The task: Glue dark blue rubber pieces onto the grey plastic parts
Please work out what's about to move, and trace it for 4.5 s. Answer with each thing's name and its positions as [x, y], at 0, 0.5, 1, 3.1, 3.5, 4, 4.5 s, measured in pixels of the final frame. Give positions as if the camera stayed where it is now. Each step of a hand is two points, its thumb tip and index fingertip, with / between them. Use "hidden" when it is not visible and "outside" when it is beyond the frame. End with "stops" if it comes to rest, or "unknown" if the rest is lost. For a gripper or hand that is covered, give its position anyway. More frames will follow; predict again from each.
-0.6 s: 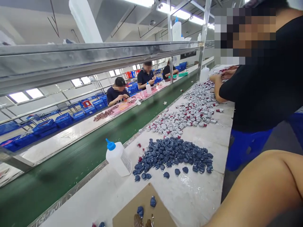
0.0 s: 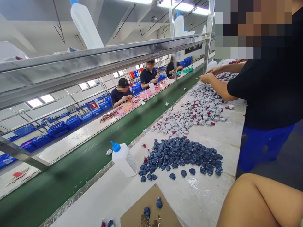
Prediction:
grey plastic part: [109, 152] [109, 152] [109, 152] outside outside outside outside
dark blue rubber piece: hidden hidden hidden [162, 223] outside outside outside

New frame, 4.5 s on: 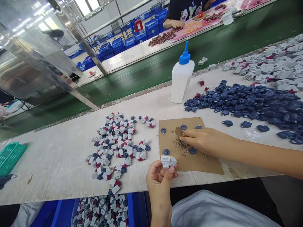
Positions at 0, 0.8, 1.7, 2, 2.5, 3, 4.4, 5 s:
grey plastic part: [169, 161] [177, 160] [144, 143] hidden hidden hidden hidden hidden
dark blue rubber piece: [185, 142] [185, 155] [148, 145] hidden hidden hidden hidden hidden
heap of assembled grey and blue parts: [115, 149] [115, 149] [115, 149] [113, 145] [103, 145] [95, 156] hidden [84, 172]
left hand: [174, 163]/[168, 161] [184, 163]/[178, 162] [148, 149]/[140, 138] [145, 143]/[144, 133] [118, 152]/[118, 143] [85, 222]/[81, 211] outside/[98, 218] [73, 145]/[64, 140]

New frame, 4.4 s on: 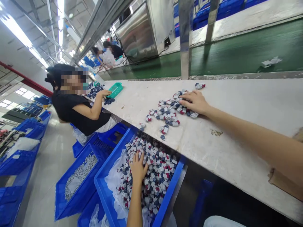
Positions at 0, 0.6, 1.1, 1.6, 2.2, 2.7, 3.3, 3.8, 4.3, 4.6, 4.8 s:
grey plastic part: [271, 62] [271, 62] [227, 64] outside outside outside outside outside outside outside outside
left hand: [147, 162]/[146, 154] [160, 97]/[154, 89] [195, 88]/[191, 77] outside/[301, 86] outside outside outside outside outside outside outside

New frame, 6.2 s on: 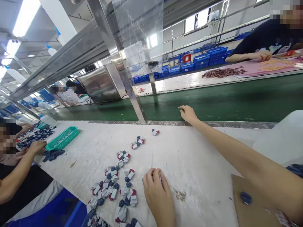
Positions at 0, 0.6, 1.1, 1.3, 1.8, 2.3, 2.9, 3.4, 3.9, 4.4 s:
dark blue rubber piece: [171, 179] [165, 176] stops
grey plastic part: [182, 110] outside outside outside outside outside outside outside outside hidden
left hand: [162, 173]/[164, 171] outside outside outside outside/[252, 217] outside/[230, 212] outside/[231, 217] outside outside outside
right hand: [176, 111]/[176, 109] outside outside outside outside outside outside outside outside unknown

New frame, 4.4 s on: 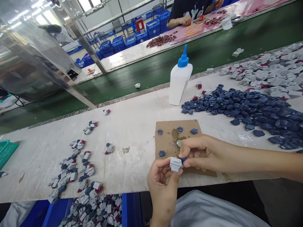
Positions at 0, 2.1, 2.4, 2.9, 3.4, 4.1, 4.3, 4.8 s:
grey plastic part: [137, 85] [164, 144] [161, 149] [154, 167] [164, 150] [157, 147] [157, 150] [159, 149]
dark blue rubber piece: hidden [225, 124] [196, 137] [191, 143] [184, 140] [182, 141] [181, 140] [179, 138]
left hand: [181, 166]/[172, 162] [159, 147]/[154, 139] [158, 149]/[147, 139] [150, 152]/[148, 158] [163, 153]/[156, 146] [153, 152]/[151, 149] [149, 149]/[150, 150] [160, 151]/[157, 148]
right hand: [182, 165]/[186, 163] [222, 128]/[214, 127] [198, 139]/[189, 136] [189, 145]/[188, 144] [187, 141]/[179, 140] [185, 140]/[178, 142] [184, 141]/[180, 144] [179, 140]/[175, 140]

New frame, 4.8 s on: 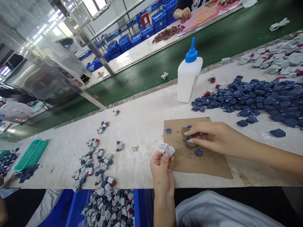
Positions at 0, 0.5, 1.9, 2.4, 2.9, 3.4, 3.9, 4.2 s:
grey plastic part: [167, 149] [174, 151] hidden hidden hidden hidden hidden hidden
dark blue rubber piece: [188, 137] [183, 147] hidden hidden hidden hidden hidden hidden
grey plastic part: [164, 76] [164, 76] [164, 76] [142, 71] [167, 120] [169, 158] [168, 152] [168, 153]
left hand: [169, 151]/[166, 148] [177, 154]/[173, 153] [139, 84]/[134, 79] [137, 81]/[139, 84] [163, 126]/[158, 124] [174, 160]/[168, 159] [173, 154]/[168, 154] [173, 154]/[169, 155]
right hand: [188, 140]/[185, 139] [182, 151]/[183, 147] unknown

